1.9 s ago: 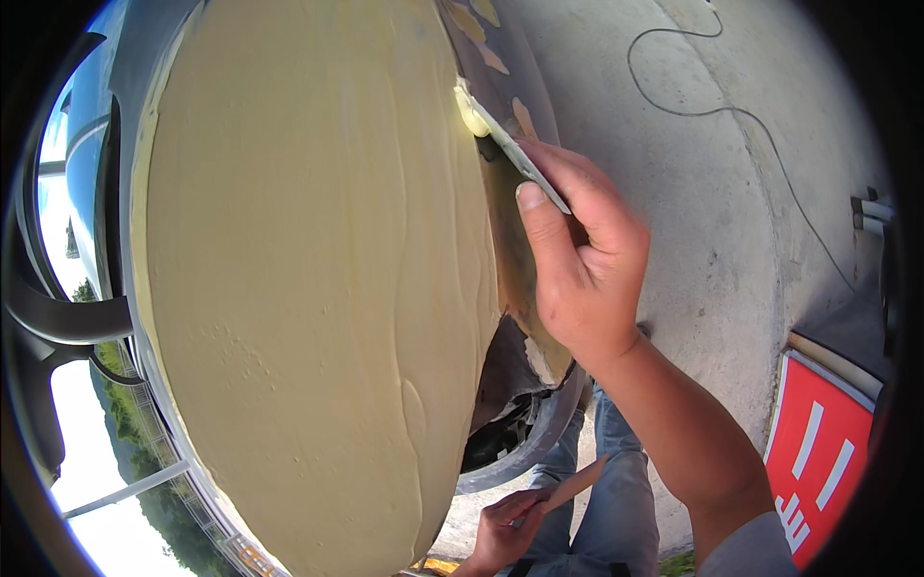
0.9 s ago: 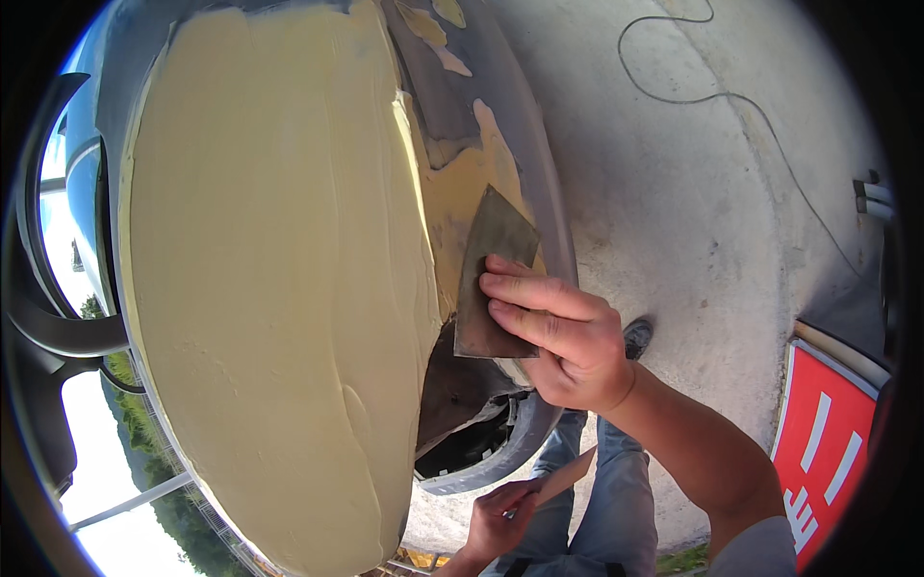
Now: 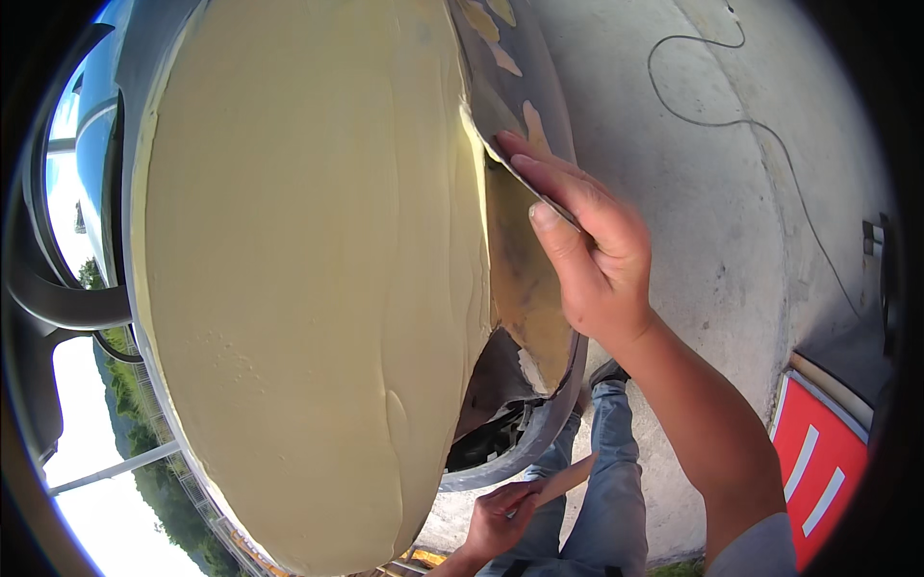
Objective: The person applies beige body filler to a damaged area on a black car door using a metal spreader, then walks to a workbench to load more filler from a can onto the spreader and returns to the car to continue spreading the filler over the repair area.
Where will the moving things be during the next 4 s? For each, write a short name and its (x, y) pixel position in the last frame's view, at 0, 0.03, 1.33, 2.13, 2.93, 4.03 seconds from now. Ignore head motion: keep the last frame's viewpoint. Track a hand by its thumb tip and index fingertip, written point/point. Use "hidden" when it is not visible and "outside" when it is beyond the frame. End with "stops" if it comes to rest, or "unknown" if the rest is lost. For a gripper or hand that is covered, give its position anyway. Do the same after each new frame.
dark metal spreader: (517, 166) (519, 172) (625, 453) outside (506, 306) outside
beige filler-coated spreader: (560, 482) (559, 482) (595, 460) (567, 490) (555, 486) (569, 483)
left hand: (536, 497)/(541, 482) (534, 497)/(540, 482) (545, 463)/(553, 449) (531, 501)/(534, 492) (512, 503)/(516, 493) (523, 498)/(527, 487)
right hand: (534, 199)/(511, 156) (538, 213)/(514, 169) (669, 450)/(649, 440) outside (535, 362)/(495, 310) (569, 28)/outside

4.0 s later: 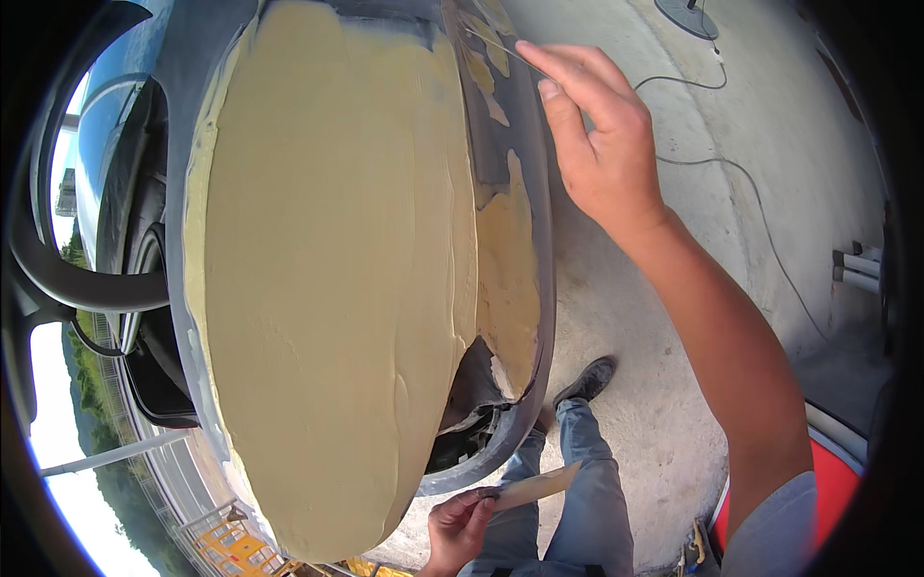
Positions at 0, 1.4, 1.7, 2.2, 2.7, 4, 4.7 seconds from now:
dark metal spreader: (505, 49) (586, 474) (589, 144) (483, 102) (507, 217) (498, 288) (633, 404)
beige filler-coated spreader: (534, 488) (506, 491) (522, 492) (515, 491) (506, 495) (507, 497) (581, 442)
left hand: (490, 501)/(494, 491) (457, 497)/(461, 487) (474, 502)/(478, 493) (470, 504)/(471, 493) (463, 507)/(467, 499) (465, 507)/(468, 497) (531, 445)/(539, 427)
right hand: (553, 89)/(531, 55) (611, 461)/(591, 454) (616, 174)/(607, 151) (505, 138)/(494, 110) (522, 252)/(510, 227) (528, 322)/(509, 318) (666, 405)/(649, 392)

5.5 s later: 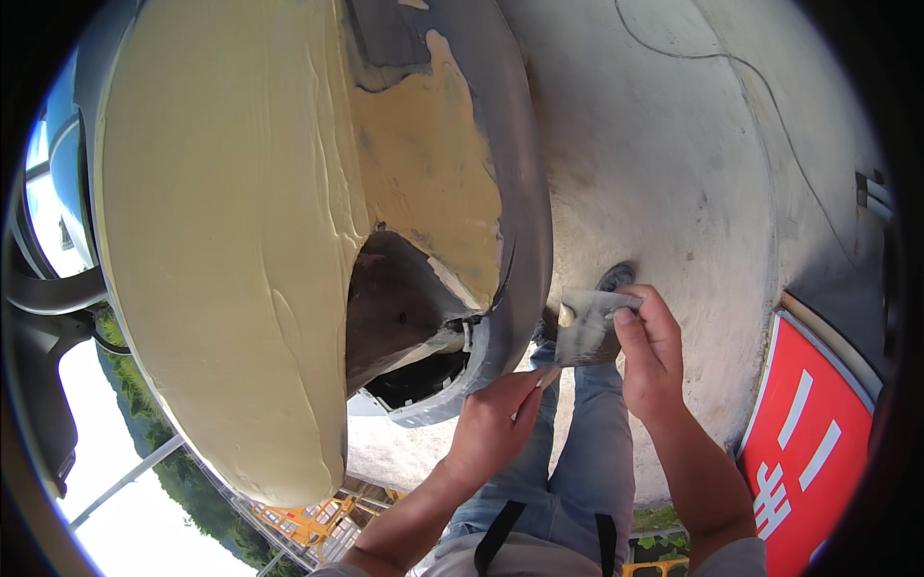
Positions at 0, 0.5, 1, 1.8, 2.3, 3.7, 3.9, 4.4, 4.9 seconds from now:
dark metal spreader: (595, 326) (500, 154) (432, 164) (466, 170) (531, 199) (680, 510) outside hidden hidden
beige filler-coated spreader: (537, 389) (541, 410) (543, 403) (548, 400) (548, 405) (575, 524) outside hidden hidden
left hand: (534, 391)/(541, 371) (519, 424)/(526, 409) (522, 416)/(528, 401) (523, 417)/(531, 402) (524, 421)/(531, 406) (505, 513)/(522, 500) (508, 573)/(527, 561) unknown
right hand: (626, 302)/(610, 291) (520, 198)/(498, 180) (463, 209)/(440, 206) (495, 220)/(463, 212) (541, 243)/(524, 233) (726, 522)/(712, 482) outside unknown

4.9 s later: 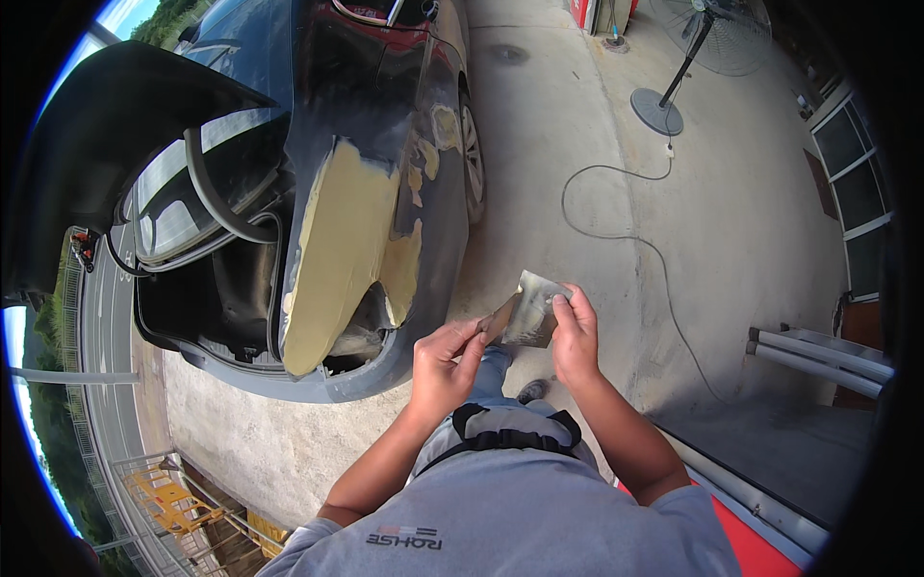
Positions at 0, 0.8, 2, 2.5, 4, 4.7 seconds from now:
dark metal spreader: (537, 310) (481, 164) (458, 144) (462, 162) (709, 118) (711, 97)
beige filler-coated spreader: (500, 317) (413, 250) (407, 229) (429, 216) (690, 142) (717, 128)
left hand: (482, 335)/(485, 321) (392, 273)/(390, 263) (390, 252)/(383, 249) (411, 239)/(406, 235) (668, 129)/(669, 130) (700, 110)/(704, 112)
right hand: (557, 297)/(547, 287) (481, 157)/(478, 157) (457, 152)/(455, 143) (472, 154)/(467, 153) (725, 132)/(707, 118) (702, 87)/(697, 92)

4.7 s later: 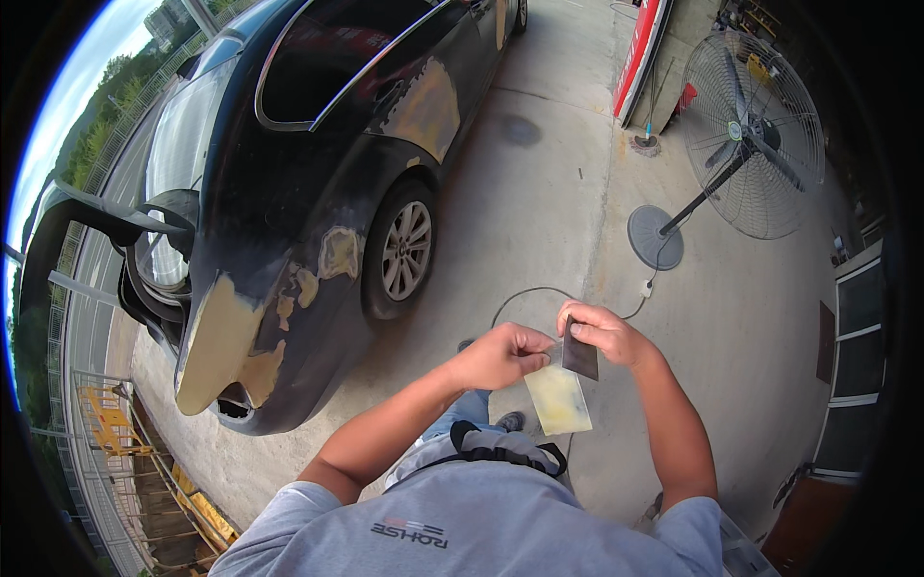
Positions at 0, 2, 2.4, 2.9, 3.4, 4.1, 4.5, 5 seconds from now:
dark metal spreader: (580, 348) (568, 78) (581, 49) (592, 27) (597, 14) outside outside outside
beige filler-coated spreader: (556, 395) (563, 56) (553, 35) (573, 19) (586, 6) outside outside outside
left hand: (546, 364)/(558, 364) (550, 61)/(554, 63) (537, 36)/(543, 38) (564, 16)/(566, 19) (585, 5)/(586, 7) outside outside outside
right hand: (573, 331)/(563, 334) (572, 76)/(571, 76) (586, 47)/(585, 44) (595, 24)/(593, 22) (599, 13)/(598, 13) outside stops

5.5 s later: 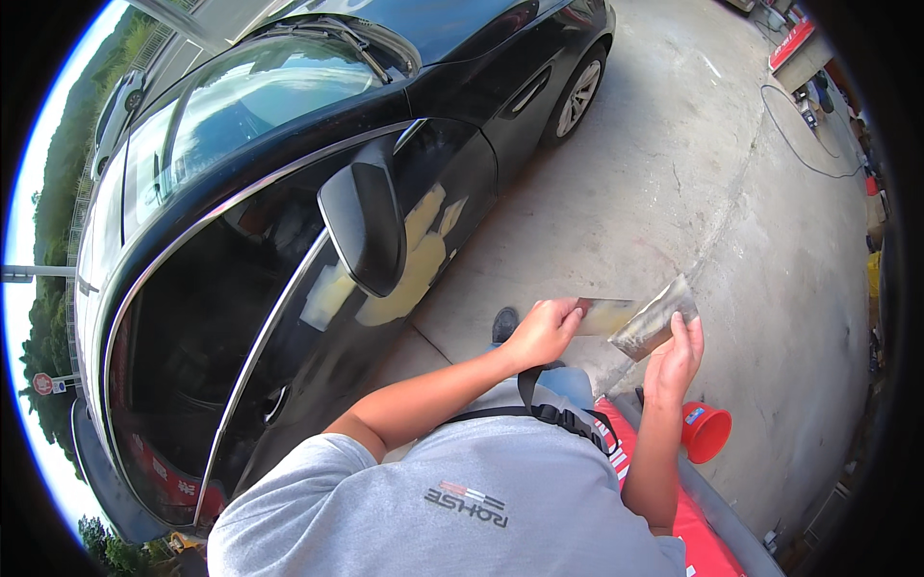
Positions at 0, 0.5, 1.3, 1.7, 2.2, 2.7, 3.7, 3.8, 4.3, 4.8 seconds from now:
dark metal spreader: (654, 319) (740, 301) (823, 280) (861, 255) (872, 284) (880, 300) (875, 358) hidden (867, 385) hidden
beige filler-coated spreader: (602, 317) (727, 239) (829, 224) (843, 230) (865, 265) (874, 281) hidden hidden hidden hidden
left hand: (584, 316)/(584, 317) (709, 246)/(723, 241) (821, 215)/(827, 220) (838, 210)/(839, 216) (865, 251)/(865, 257) (875, 273)/(875, 277) unknown
right hand: (675, 314)/(675, 301) (750, 287)/(745, 271) (828, 272)/(824, 264) (864, 269)/(865, 261) (871, 290)/(872, 281) (882, 300)/(881, 297) (876, 359)/(876, 360) unknown

